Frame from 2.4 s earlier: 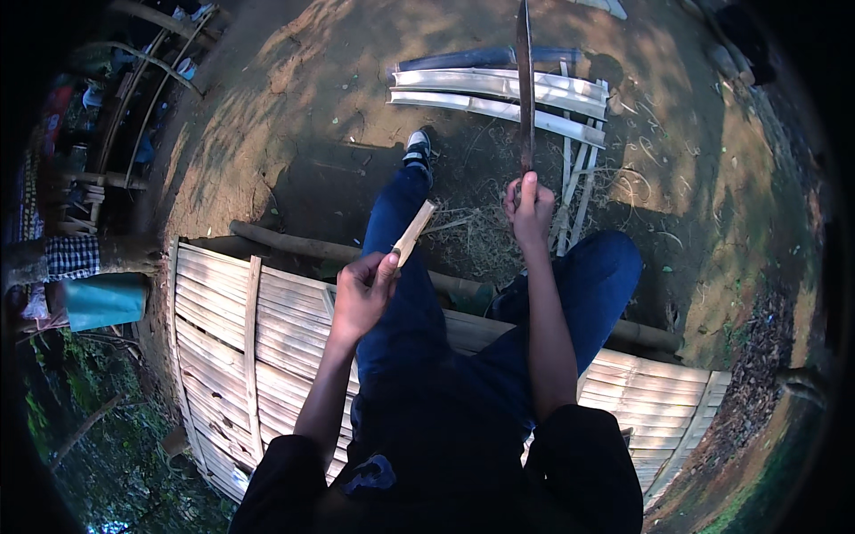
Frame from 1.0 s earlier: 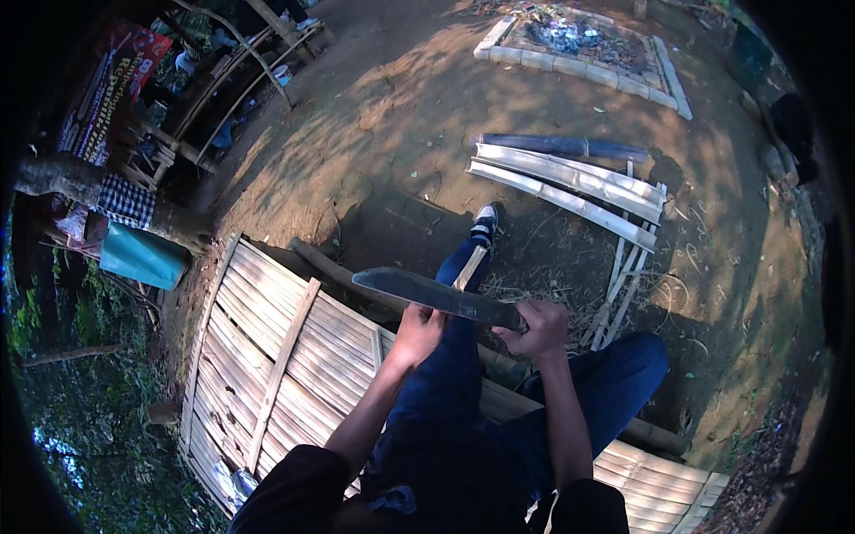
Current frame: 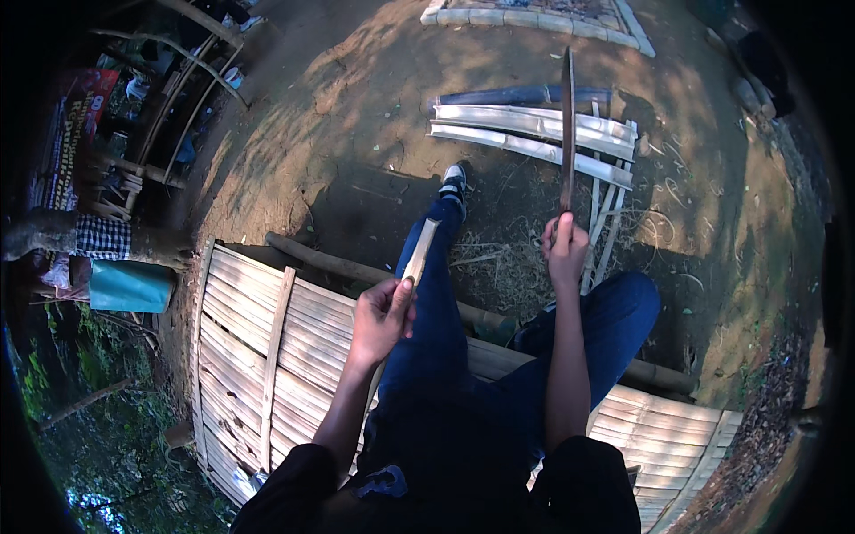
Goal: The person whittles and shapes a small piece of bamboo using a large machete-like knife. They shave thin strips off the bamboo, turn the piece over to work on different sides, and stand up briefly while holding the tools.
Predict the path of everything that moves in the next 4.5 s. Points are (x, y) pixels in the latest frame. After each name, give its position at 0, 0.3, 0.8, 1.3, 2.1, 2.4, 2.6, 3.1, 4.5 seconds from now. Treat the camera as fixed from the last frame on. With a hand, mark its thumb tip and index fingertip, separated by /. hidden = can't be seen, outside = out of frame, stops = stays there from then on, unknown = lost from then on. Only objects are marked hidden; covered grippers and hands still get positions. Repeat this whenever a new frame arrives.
large machete: (568, 136) (426, 241) (495, 191) (500, 230) (504, 276) (522, 210) (527, 203) (425, 227) (401, 266)
narrow bamboo strip: (413, 271) (430, 271) (427, 268) (406, 259) (411, 259) (411, 258) (429, 257) (444, 254) (474, 257)
left hand: (412, 281)/(416, 303) (432, 275)/(428, 305) (426, 273)/(421, 301) (405, 267)/(403, 293) (410, 266)/(408, 290) (413, 269)/(411, 294) (426, 265)/(424, 290) (443, 259)/(443, 286) (463, 278)/(469, 281)
right hand: (564, 213)/(548, 239) (476, 283)/(489, 267) (510, 249)/(515, 257) (524, 335)/(546, 339) (534, 323)/(551, 325) (533, 269)/(551, 278) (534, 269)/(549, 277) (481, 280)/(504, 265) (468, 286)/(499, 268)

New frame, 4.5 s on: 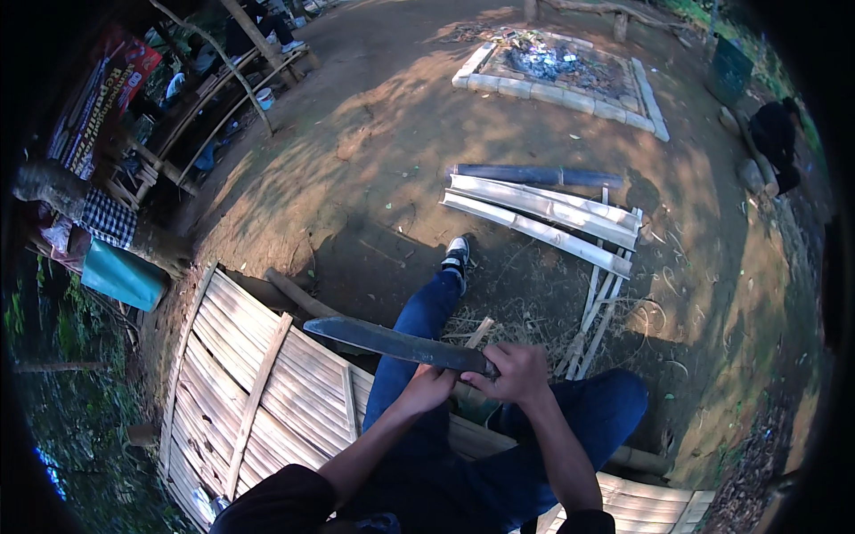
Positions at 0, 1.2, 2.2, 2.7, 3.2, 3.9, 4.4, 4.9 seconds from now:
large machete: (401, 346) (418, 296) (505, 246) (403, 326) (424, 304) (372, 357) (400, 343) (502, 236)
narrow bamboo strip: (470, 343) (450, 308) (462, 345) (484, 331) (441, 352) (456, 347) (474, 338) (458, 368)
left hand: (457, 363)/(462, 364) (431, 325)/(431, 356) (456, 344)/(460, 373) (467, 349)/(464, 374) (437, 369)/(431, 396) (432, 359)/(446, 374) (451, 369)/(456, 385) (450, 371)/(458, 382)
right hand: (462, 375)/(493, 360) (465, 351)/(485, 351) (519, 318)/(526, 332) (478, 369)/(512, 358) (497, 340)/(528, 344) (451, 392)/(494, 377) (477, 383)/(522, 369) (513, 337)/(535, 343)

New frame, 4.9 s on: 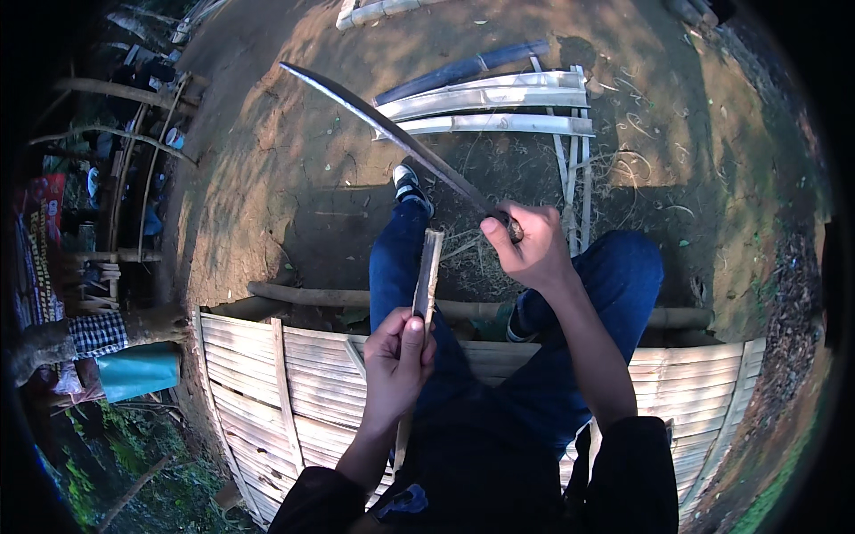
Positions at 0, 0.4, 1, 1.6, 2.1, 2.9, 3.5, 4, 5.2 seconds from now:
large machete: (406, 143) (349, 314) (505, 98) (384, 217) (530, 100) (318, 341) (355, 266) (481, 94) (331, 307)
narrow bamboo strip: (422, 304) (438, 268) (398, 307) (401, 297) (433, 334) (421, 295) (403, 307) (387, 316) (391, 275)
left hand: (414, 312)/(431, 319) (433, 320)/(435, 311) (400, 317)/(412, 311) (406, 318)/(402, 292) (425, 346)/(421, 315) (411, 338)/(415, 332) (400, 319)/(415, 318) (384, 324)/(402, 325) (382, 316)/(396, 319)
right hand: (466, 246)/(501, 241) (444, 319)/(483, 280) (529, 224)/(511, 248) (461, 269)/(504, 246) (551, 160)/(554, 195) (419, 361)/(462, 310) (442, 302)/(494, 276) (505, 188)/(520, 218) (426, 324)/(476, 297)

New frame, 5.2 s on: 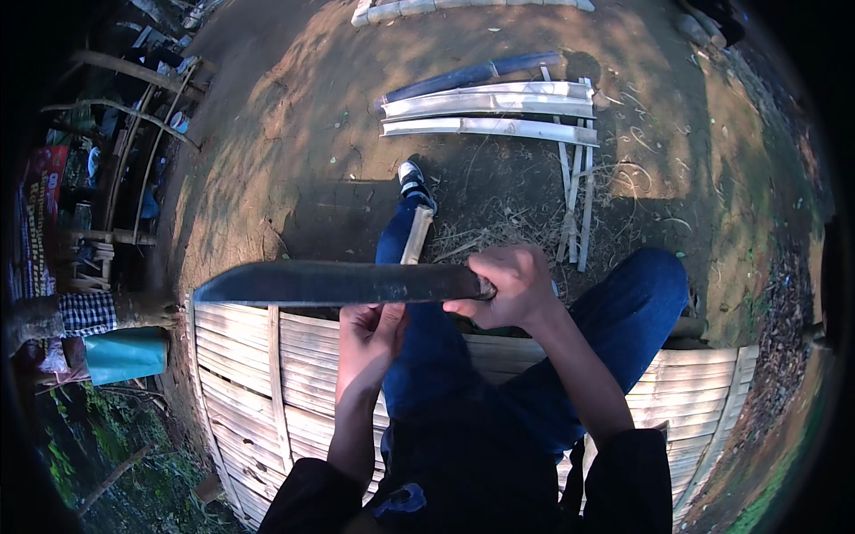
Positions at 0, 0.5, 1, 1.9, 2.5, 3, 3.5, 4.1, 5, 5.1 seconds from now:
large machete: (347, 283) (491, 104) (346, 301) (453, 152) (469, 168) (457, 178) (406, 249) (416, 269) (398, 212) (381, 264)
narrow bamboo strip: (410, 255) (397, 292) (443, 266) (426, 291) (443, 317) (450, 316) (451, 315) (443, 307) (427, 291) (427, 295)
left hand: (399, 295)/(411, 300) (396, 303)/(405, 305) (428, 306)/(433, 297) (426, 302)/(432, 306) (443, 338)/(449, 337) (447, 323)/(452, 325) (445, 330)/(453, 333) (442, 313)/(447, 326) (416, 291)/(444, 288) (420, 296)/(439, 299)
right hand: (444, 305)/(492, 282) (505, 223)/(511, 240) (442, 320)/(488, 288) (493, 276)/(512, 272) (501, 256)/(530, 262) (488, 303)/(504, 306) (457, 338)/(493, 315) (477, 305)/(513, 280) (488, 264)/(526, 248) (469, 288)/(509, 264)

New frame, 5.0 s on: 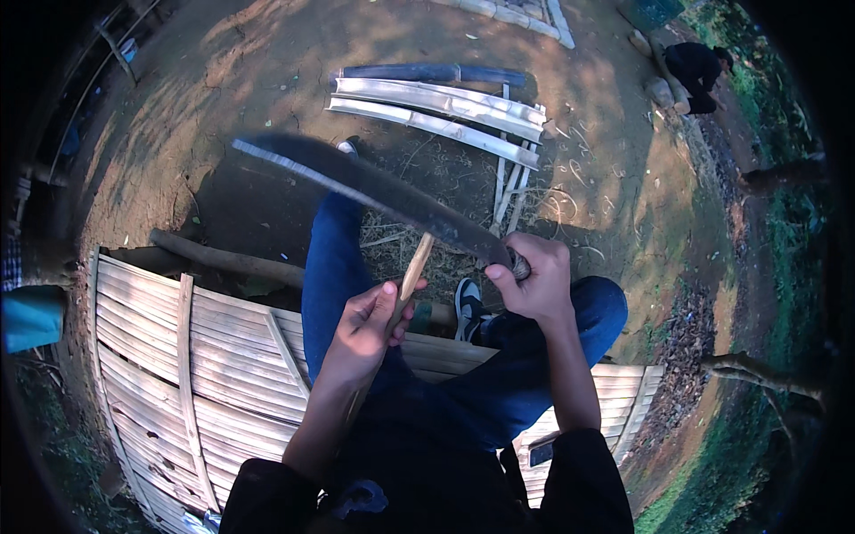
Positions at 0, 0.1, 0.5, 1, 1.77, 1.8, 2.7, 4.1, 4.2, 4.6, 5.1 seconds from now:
large machete: (385, 195) (355, 249) (350, 272) (448, 133) (621, 158) (597, 152) (488, 139) (502, 137) (547, 131) (375, 235) (532, 129)
narrow bamboo strip: (406, 286) (407, 291) (446, 257) (398, 270) (382, 281) (387, 273) (439, 266) (452, 332) (460, 321) (430, 285) (443, 296)
left hand: (398, 285)/(422, 285) (401, 291)/(416, 295) (434, 300)/(439, 300) (408, 284)/(404, 284) (380, 287)/(384, 318) (388, 282)/(392, 313) (426, 272)/(426, 310) (443, 302)/(441, 352) (449, 318)/(443, 366) (429, 281)/(430, 312) (441, 306)/(435, 340)
right hand: (478, 268)/(507, 257) (452, 289)/(488, 270) (460, 310)/(495, 288) (531, 278)/(534, 269) (607, 208)/(580, 233) (588, 219)/(571, 239) (531, 259)/(538, 261) (511, 220)/(515, 245) (541, 207)/(531, 239) (483, 302)/(497, 282) (537, 203)/(524, 223)

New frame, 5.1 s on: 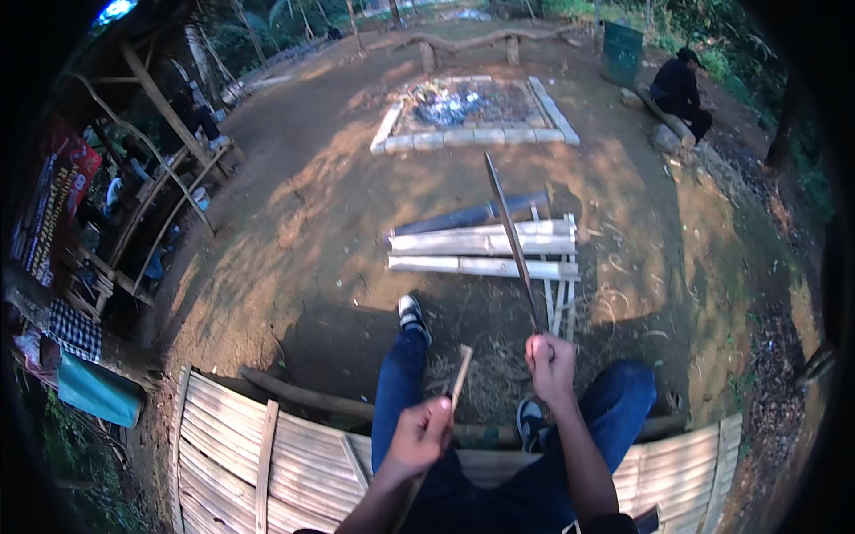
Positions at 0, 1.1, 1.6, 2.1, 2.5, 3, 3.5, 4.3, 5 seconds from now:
large machete: (516, 251) (474, 266) (558, 239) (476, 255) (441, 274) (454, 263) (436, 287) (466, 261) (446, 286)
narrow bamboo strip: (454, 395) (476, 377) (451, 325) (500, 307) (486, 309) (475, 293) (481, 326) (468, 301) (476, 324)
left hand: (451, 402)/(453, 429) (463, 368)/(481, 403) (446, 327)/(461, 359) (494, 301)/(499, 330) (483, 307)/(484, 340) (478, 300)/(480, 330) (483, 306)/(483, 336) (468, 298)/(465, 327) (475, 304)/(488, 332)
right hand: (534, 310)/(534, 330) (518, 353)/(527, 354) (562, 328)/(541, 344) (524, 312)/(539, 317) (498, 318)/(522, 313) (506, 316)/(531, 316) (509, 314)/(529, 317) (511, 308)/(530, 310) (505, 324)/(522, 320)

